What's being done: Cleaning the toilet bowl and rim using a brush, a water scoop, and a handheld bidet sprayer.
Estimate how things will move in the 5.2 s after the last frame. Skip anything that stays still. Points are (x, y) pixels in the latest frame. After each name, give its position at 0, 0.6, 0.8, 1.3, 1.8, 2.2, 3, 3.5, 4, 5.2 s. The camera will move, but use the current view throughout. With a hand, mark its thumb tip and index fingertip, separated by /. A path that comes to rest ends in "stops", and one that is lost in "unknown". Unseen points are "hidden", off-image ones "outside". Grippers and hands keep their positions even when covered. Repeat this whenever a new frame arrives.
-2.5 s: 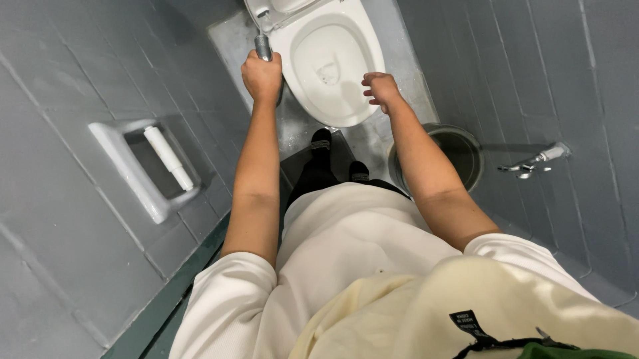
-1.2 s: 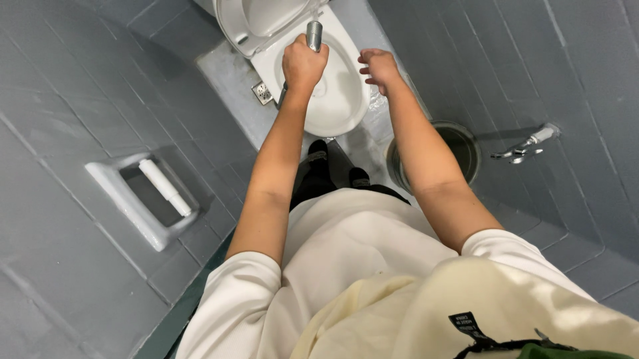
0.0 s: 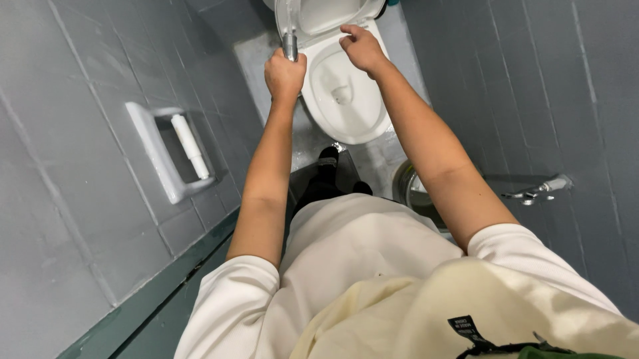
chrome handheld bidet sprayer: (290, 47) (299, 81) (311, 78) (344, 76) (361, 103) (370, 123) (381, 138) (396, 128) (395, 131) (344, 135)
left hand: (299, 57)/(292, 63) (306, 90)/(299, 93) (317, 87)/(309, 91) (347, 87)/(340, 88) (361, 114)/(355, 116) (370, 134)/(363, 135) (384, 150)/(374, 148) (397, 140)/(393, 142) (396, 142)/(391, 143) (349, 145)/(347, 145)
right hand: (345, 41)/(343, 29) (361, 85)/(361, 79) (366, 88)/(366, 82) (385, 95)/(384, 89) (397, 116)/(396, 110) (405, 127)/(403, 122) (420, 129)/(416, 125) (424, 131)/(421, 128) (426, 138)/(422, 135) (404, 144)/(400, 139)

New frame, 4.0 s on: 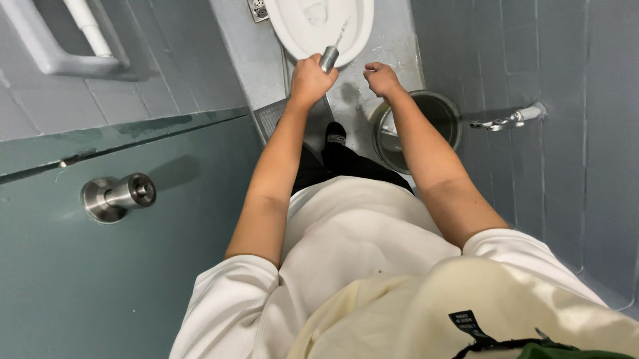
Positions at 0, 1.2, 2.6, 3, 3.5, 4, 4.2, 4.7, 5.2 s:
chrome handheld bidet sprayer: (329, 59) (275, 61) (323, 31) (307, 14) (270, 38) (262, 34) (273, 37) (286, 22) (294, 21)
left hand: (329, 72)/(325, 73) (281, 73)/(279, 73) (324, 47)/(320, 48) (312, 29)/(305, 31) (279, 49)/(274, 55) (272, 45)/(267, 49) (281, 47)/(276, 53) (294, 35)/(286, 39) (300, 35)/(293, 38)
right hand: (367, 73)/(365, 69) (343, 77)/(341, 72) (366, 67)/(365, 59) (365, 63)/(364, 54) (351, 54)/(351, 46) (340, 51)/(339, 43) (340, 57)/(340, 49) (349, 63)/(349, 55) (352, 65)/(353, 58)

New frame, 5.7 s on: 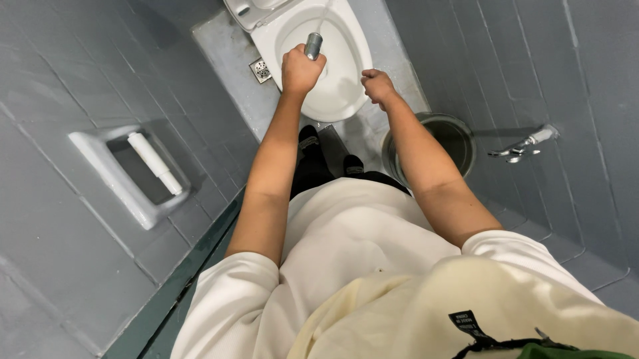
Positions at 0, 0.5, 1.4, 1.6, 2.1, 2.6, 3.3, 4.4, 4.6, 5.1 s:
chrome handheld bidet sprayer: (313, 46) (319, 59) (346, 80) (349, 89) (334, 99) (302, 96) (301, 59) (285, 8) (262, 16) (257, 6)
left hand: (318, 57)/(313, 61) (322, 72)/(318, 75) (349, 91)/(341, 93) (349, 102)/(343, 103) (337, 109)/(334, 109) (309, 103)/(307, 109) (310, 67)/(307, 75) (297, 17)/(290, 26) (274, 23)/(269, 34) (269, 13)/(262, 22)
right hand: (365, 81)/(362, 75) (365, 84)/(363, 79) (390, 93)/(388, 86) (392, 92)/(390, 83) (395, 81)/(391, 75) (387, 79)/(381, 73) (356, 73)/(353, 66) (339, 58)/(336, 51) (326, 49)/(323, 44) (316, 44)/(313, 39)

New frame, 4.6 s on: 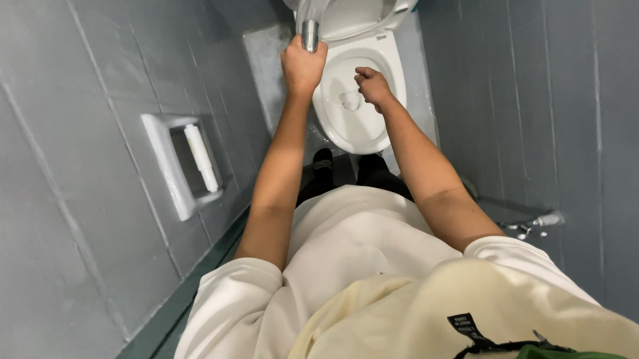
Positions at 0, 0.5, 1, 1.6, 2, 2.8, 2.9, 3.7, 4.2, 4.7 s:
chrome handheld bidet sprayer: (310, 36) (307, 27) (341, 21) (337, 18) (334, 18) (325, 32) (314, 37) (319, 36) (361, 13) (392, 25)
white toilet seat: (352, 14) (352, 14) (352, 14) outside outside outside outside outside outside (357, 2)
left hand: (319, 44)/(313, 53) (316, 35)/(308, 41) (350, 32)/(340, 38) (345, 28)/(337, 33) (341, 27)/(334, 31) (332, 42)/(323, 43) (322, 47)/(316, 52) (326, 46)/(318, 48) (368, 22)/(360, 29) (395, 37)/(389, 42)
right hand: (359, 77)/(357, 72) (351, 71)/(348, 66) (360, 30)/(356, 25) outside outside outside outside outside (370, 13)/outside (400, 4)/outside

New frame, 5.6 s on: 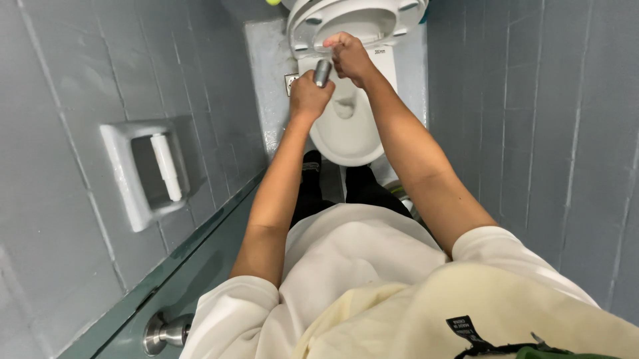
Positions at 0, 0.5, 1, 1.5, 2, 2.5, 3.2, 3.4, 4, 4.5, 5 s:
chrome handheld bidet sprayer: (321, 73) (293, 80) (299, 88) (305, 83) (305, 71) (350, 58) (378, 90) (373, 86) (322, 53) (312, 60) (351, 51)
white toilet seat: (356, 21) (356, 21) (356, 21) (356, 21) (356, 21) (356, 21) (356, 21) (356, 21) (356, 21) (356, 21) (360, 42)
left hand: (328, 83)/(319, 86) (301, 89)/(295, 95) (307, 97)/(302, 102) (312, 92)/(305, 94) (313, 82)/(305, 82) (352, 69)/(344, 68) (378, 102)/(370, 102) (375, 99)/(365, 98) (329, 64)/(324, 70) (319, 70)/(313, 73) (357, 64)/(352, 61)
right hand: (335, 48)/(326, 45) (334, 59)/(334, 35) (340, 78)/(338, 63) (325, 63)/(316, 54) (325, 55)/(321, 42) (369, 66)/(368, 56) (405, 90)/(404, 83) (404, 84)/(403, 76) (360, 56)/(363, 46) (348, 57)/(350, 42) (364, 32)/(362, 19)

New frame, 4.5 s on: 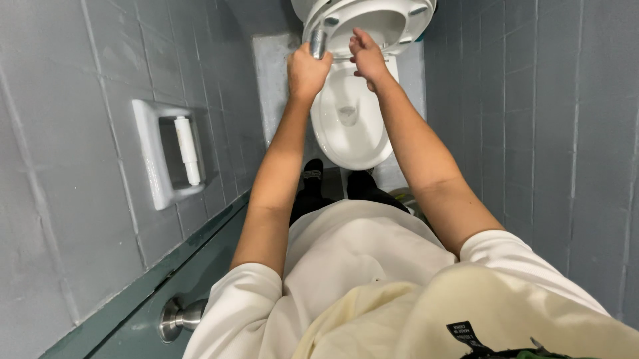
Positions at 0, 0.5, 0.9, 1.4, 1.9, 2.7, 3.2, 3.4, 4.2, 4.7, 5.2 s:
chrome handheld bidet sprayer: (318, 44) (358, 33) (352, 39) (358, 53) (364, 89) (389, 132) (379, 134) (376, 135) (383, 142) (391, 122) (394, 116)
white toilet seat: (367, 24) (366, 26) (369, 25) (375, 29) (390, 68) (397, 98) (386, 94) stops
left hand: (325, 54)/(318, 58) (363, 47)/(358, 45) (358, 51)/(349, 53) (363, 64)/(355, 66) (366, 102)/(360, 102) (392, 146)/(383, 145) (383, 145)/(374, 145) (380, 146)/(372, 146) (384, 153)/(376, 152) (394, 132)/(385, 132) (394, 127)/(386, 129)
right hand: (353, 43)/(354, 28) (369, 17)/(367, 6) (385, 3)/(379, 1) (405, 15)/(387, 12) (421, 59)/(406, 58) (424, 125)/(408, 130) (392, 138)/(398, 133) (390, 138)/(393, 132) (400, 135)/(397, 129) (409, 139)/(414, 133) (417, 140)/(421, 133)

